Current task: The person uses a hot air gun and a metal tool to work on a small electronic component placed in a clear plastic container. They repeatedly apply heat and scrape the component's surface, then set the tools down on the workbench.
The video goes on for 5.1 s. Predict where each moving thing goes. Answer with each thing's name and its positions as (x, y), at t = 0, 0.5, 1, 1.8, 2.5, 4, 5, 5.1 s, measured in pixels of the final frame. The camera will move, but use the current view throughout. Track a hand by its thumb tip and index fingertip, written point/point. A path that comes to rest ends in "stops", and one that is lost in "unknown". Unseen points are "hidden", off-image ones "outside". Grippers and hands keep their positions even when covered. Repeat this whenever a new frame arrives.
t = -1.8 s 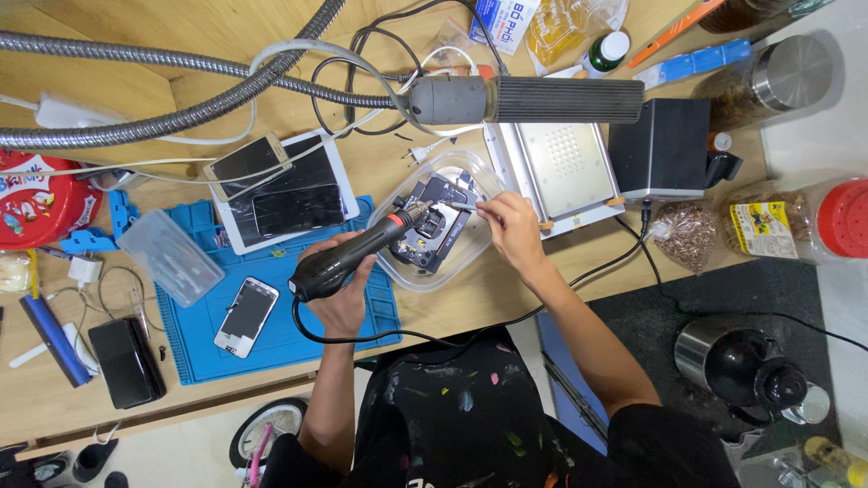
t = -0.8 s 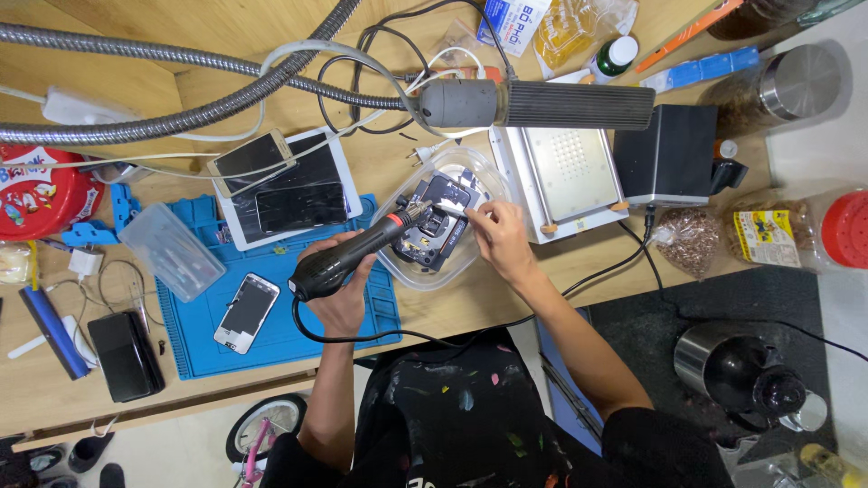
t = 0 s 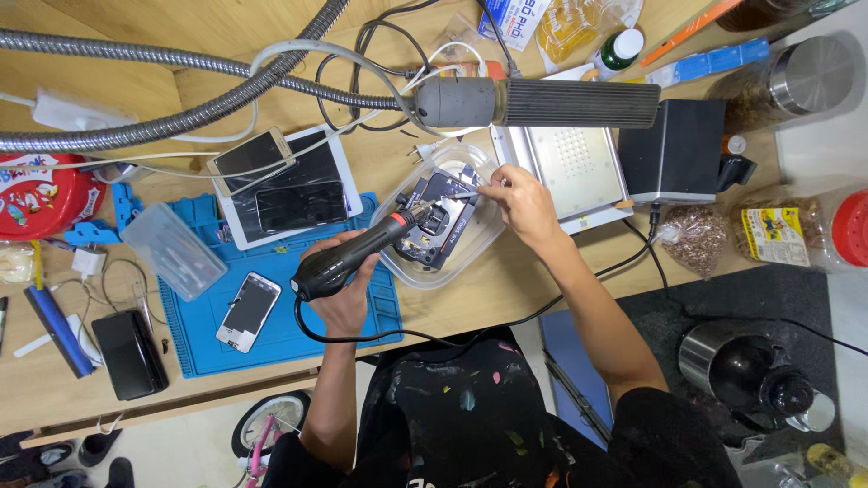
right hand: (504, 201)/(479, 189) (488, 195)/(479, 187) (487, 194)/(483, 187) (479, 199)/(477, 192) (477, 193)/(476, 187) stops

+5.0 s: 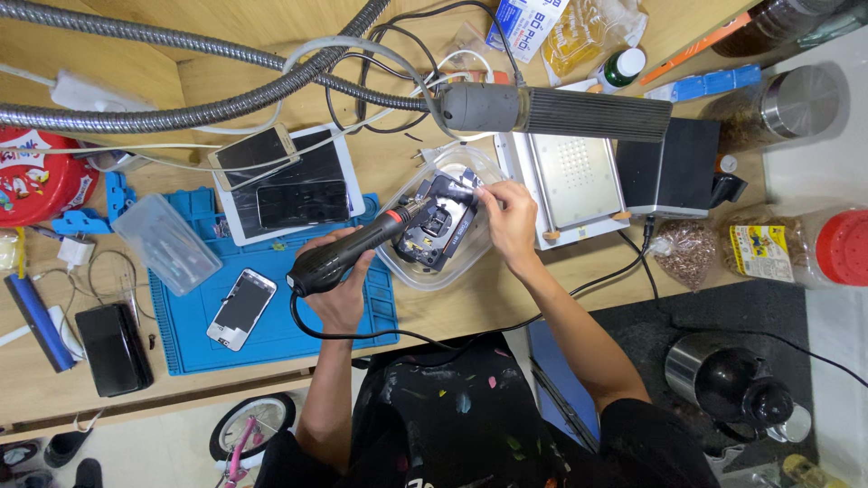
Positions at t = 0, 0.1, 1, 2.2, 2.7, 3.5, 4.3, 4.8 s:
right hand: (477, 191)/(479, 190) (479, 192)/(482, 189) (480, 186)/(472, 179) (463, 199)/(466, 193) (475, 195)/(475, 188) (471, 210)/(471, 202) (467, 209)/(470, 203) (473, 210)/(481, 207)

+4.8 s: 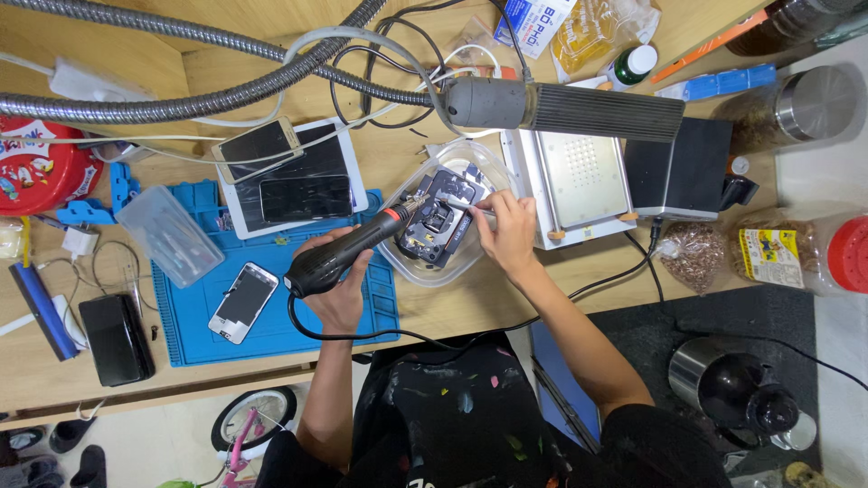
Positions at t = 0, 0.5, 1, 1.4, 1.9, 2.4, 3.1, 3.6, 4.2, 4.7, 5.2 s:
right hand: (473, 209)/(481, 207) (470, 208)/(481, 211) (470, 207)/(479, 208) (468, 209)/(474, 207) (465, 209)/(471, 207) (465, 205)/(470, 202) (466, 200)/(473, 199) (464, 197)/(471, 199) (465, 195)/(472, 199) (462, 209)/(467, 206) (467, 210)/(461, 207)

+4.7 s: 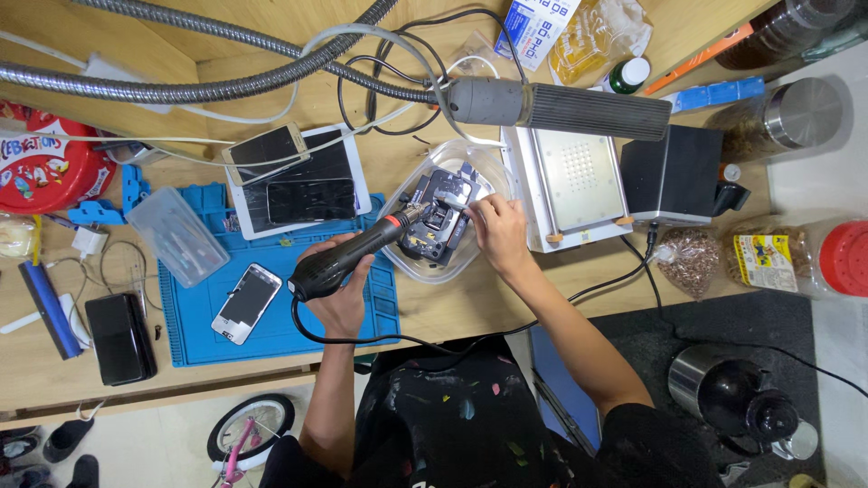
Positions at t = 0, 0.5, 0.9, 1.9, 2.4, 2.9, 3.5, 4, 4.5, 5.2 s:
black hot air gun: (351, 252) (352, 253) (353, 252) (357, 251) (354, 250) (352, 253) (353, 241) (352, 230) (354, 228) (350, 246)
thin metal scraping tool: (458, 205) (457, 205) (456, 204) (456, 201) (457, 194) (453, 199) (464, 199) (467, 207) (466, 183) (456, 175)
left hand: (373, 256)/(335, 242) (373, 256)/(336, 242) (373, 257)/(336, 243) (376, 255)/(339, 242) (374, 256)/(335, 242) (373, 259)/(335, 244) (376, 241)/(338, 228) (373, 232)/(333, 219) (375, 233)/(336, 219) (374, 245)/(332, 239)
right hand: (467, 211)/(472, 208) (471, 212)/(466, 208) (467, 206)/(472, 206) (465, 206)/(471, 208) (466, 192)/(472, 195) (462, 201)/(469, 202) (472, 204)/(473, 199) (469, 215)/(468, 207) (483, 186)/(476, 183) (472, 168)/(469, 168)

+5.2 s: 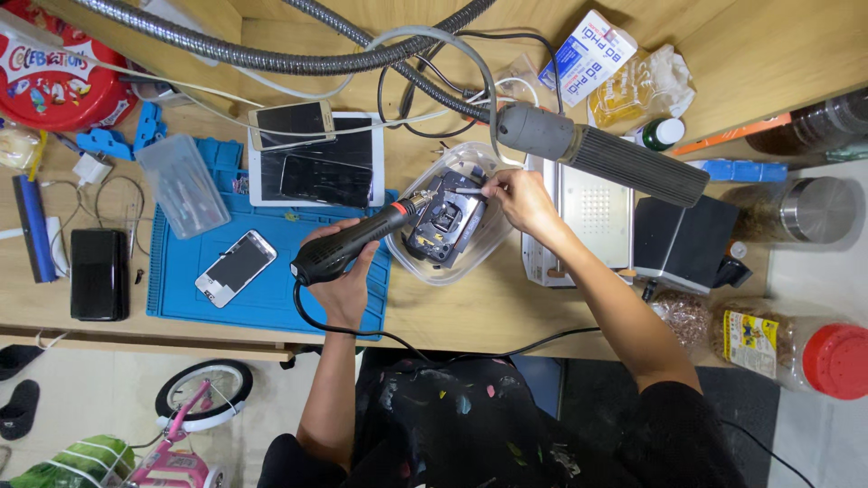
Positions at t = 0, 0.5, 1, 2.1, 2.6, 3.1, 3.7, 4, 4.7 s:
black hot air gun: (355, 239) (358, 244) (364, 238) (361, 240) (335, 244) (336, 254) (384, 262) stops
thin metal scraping tool: (473, 191) (485, 201) (475, 211) (470, 217) (507, 212) (489, 294) (493, 244) stops
clear plastic container with circuit board holder: (450, 214) (450, 214) (450, 214) (450, 214) (454, 218) (462, 245) stops
left hand: (378, 242)/(339, 227) (381, 248)/(342, 233) (382, 246)/(347, 227) (377, 249)/(344, 228) (353, 251)/(314, 233) (355, 261)/(314, 242) (404, 275)/(373, 246) stops
right hand: (491, 188)/(487, 188) (477, 218)/(483, 215) (484, 216)/(487, 219) (475, 223)/(478, 222) (514, 216)/(522, 212) (503, 301)/(505, 294) (497, 256)/(502, 254) stops

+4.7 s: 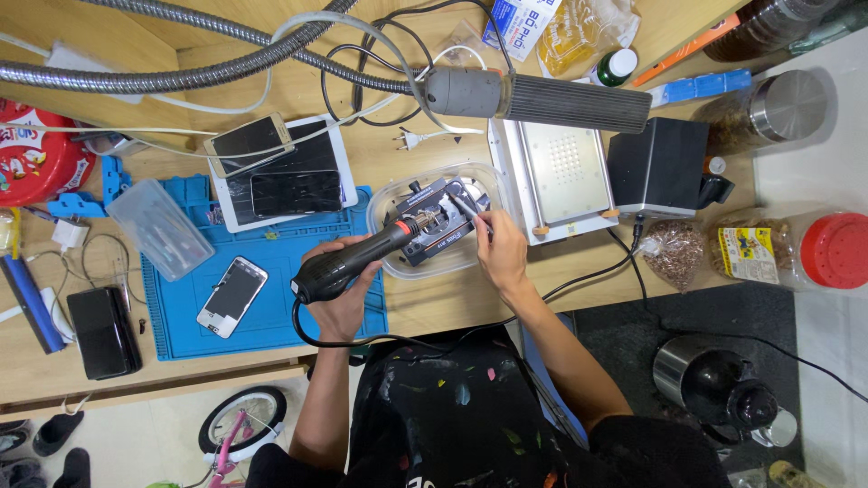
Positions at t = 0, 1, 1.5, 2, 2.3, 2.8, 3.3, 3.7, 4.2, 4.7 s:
thin metal scraping tool: (471, 211) (463, 215) (476, 189) (466, 195) (465, 196) (461, 192) (464, 201) (467, 210) (466, 200) (463, 199)
right hand: (478, 220)/(480, 219) (468, 224)/(474, 225) (489, 190)/(492, 186) (480, 194)/(487, 193) (476, 192)/(483, 191) (476, 186)/(481, 188) (476, 201)/(481, 200) (478, 216)/(481, 213) (479, 208)/(478, 203) (480, 205)/(477, 199)

